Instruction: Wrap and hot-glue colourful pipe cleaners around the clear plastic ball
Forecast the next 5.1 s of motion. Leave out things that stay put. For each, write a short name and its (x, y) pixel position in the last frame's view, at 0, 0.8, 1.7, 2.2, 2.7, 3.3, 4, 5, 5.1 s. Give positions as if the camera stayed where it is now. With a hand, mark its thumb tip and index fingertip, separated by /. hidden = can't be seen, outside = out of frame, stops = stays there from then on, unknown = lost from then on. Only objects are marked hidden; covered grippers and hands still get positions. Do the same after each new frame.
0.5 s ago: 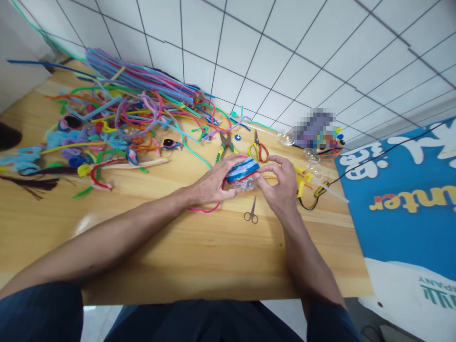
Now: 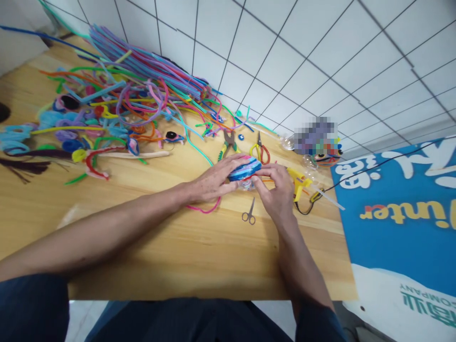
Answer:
left hand: (241, 185)/(254, 161) (242, 185)/(255, 167) (243, 186)/(243, 169) (242, 186)/(252, 167) (246, 187)/(245, 166) stops
right hand: (254, 175)/(254, 175) (256, 176)/(257, 181) (252, 181)/(257, 180) (254, 180)/(261, 180) (251, 180)/(258, 178) (252, 180)/(258, 179) (254, 185)/(256, 188) (251, 181)/(255, 183) (251, 182)/(254, 183)

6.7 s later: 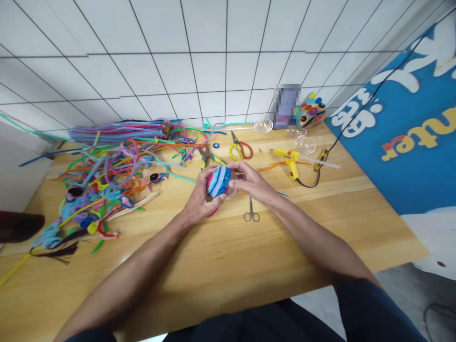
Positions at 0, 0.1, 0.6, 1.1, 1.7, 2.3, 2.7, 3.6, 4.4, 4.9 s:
yellow hot glue gun: (290, 158) (290, 158) (290, 158) (290, 158) (290, 158) (294, 155) (257, 198) (254, 207) (260, 201) (258, 206)
right hand: (228, 184)/(226, 168) (228, 182)/(226, 168) (229, 178)/(228, 166) (243, 177)/(245, 171) (286, 167)/(295, 163) (278, 164)/(280, 159) (256, 200)/(251, 194) (253, 207)/(250, 199) (257, 203)/(252, 195) (257, 204)/(253, 199)

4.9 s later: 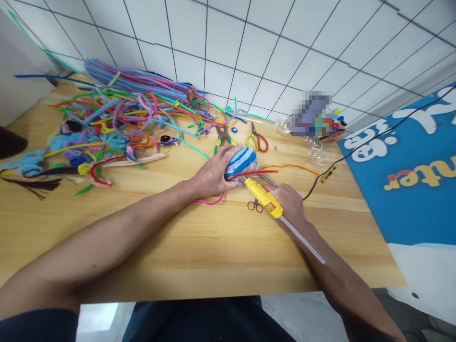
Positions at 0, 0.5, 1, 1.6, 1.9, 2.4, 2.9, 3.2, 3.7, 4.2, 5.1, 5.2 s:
clear plastic ball wrapped in pipe cleaners: (242, 163) (242, 163) (238, 164) (235, 167) (232, 169) (230, 171) (230, 170) (229, 170) (236, 165) (242, 162) stops
yellow hot glue gun: (264, 198) (269, 194) (260, 198) (258, 202) (259, 204) (261, 202) (256, 205) (254, 205) (263, 200) (267, 194) (265, 198) (269, 196)
left hand: (239, 183)/(245, 148) (240, 183)/(245, 148) (237, 181)/(242, 148) (231, 180)/(238, 147) (227, 183)/(234, 148) (227, 186)/(231, 150) (226, 184)/(232, 149) (226, 184)/(230, 149) (233, 180)/(237, 148) (241, 181)/(245, 145) stops
right hand: (267, 194)/(261, 190) (269, 193)/(262, 187) (256, 199)/(257, 188) (255, 204)/(255, 191) (256, 203)/(255, 190) (262, 200)/(255, 191) (257, 204)/(253, 192) (254, 205)/(253, 191) (257, 204)/(258, 188) (264, 198)/(261, 183) (269, 200)/(264, 182) (270, 199)/(264, 182)

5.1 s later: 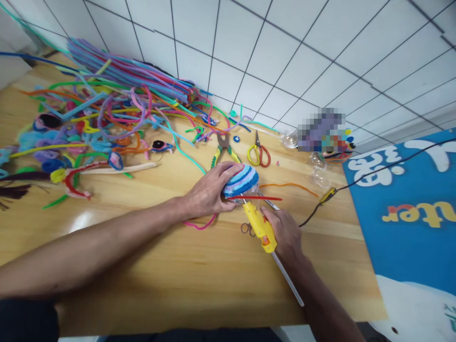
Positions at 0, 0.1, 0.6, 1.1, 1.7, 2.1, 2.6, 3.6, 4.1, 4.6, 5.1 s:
yellow hot glue gun: (260, 226) (265, 224) (260, 227) (260, 227) (261, 227) (262, 227) (264, 225) (259, 228) (267, 220) (271, 216) (272, 217)
right hand: (264, 227)/(261, 206) (265, 225)/(261, 205) (262, 227)/(259, 206) (263, 230)/(259, 208) (260, 226)/(257, 210) (261, 226)/(258, 210) (261, 227)/(258, 210) (255, 228)/(257, 211) (256, 223)/(257, 213) (263, 223)/(259, 223) (262, 224)/(262, 227)

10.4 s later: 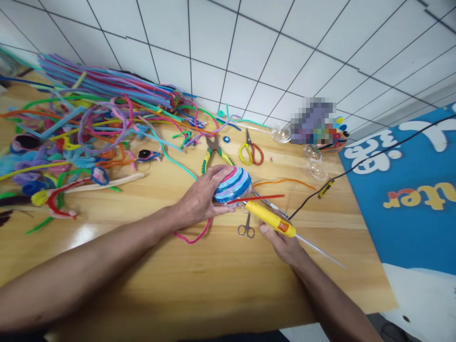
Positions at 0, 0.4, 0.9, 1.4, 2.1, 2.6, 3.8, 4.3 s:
yellow hot glue gun: (271, 219) (266, 221) (267, 220) (276, 212) (273, 212) (271, 215) (272, 215) (275, 210)
right hand: (259, 224)/(257, 227) (257, 225)/(254, 227) (258, 224)/(257, 226) (263, 219)/(260, 223) (262, 220)/(257, 220) (260, 222)/(257, 227) (261, 222)/(255, 222) (262, 219)/(255, 214)

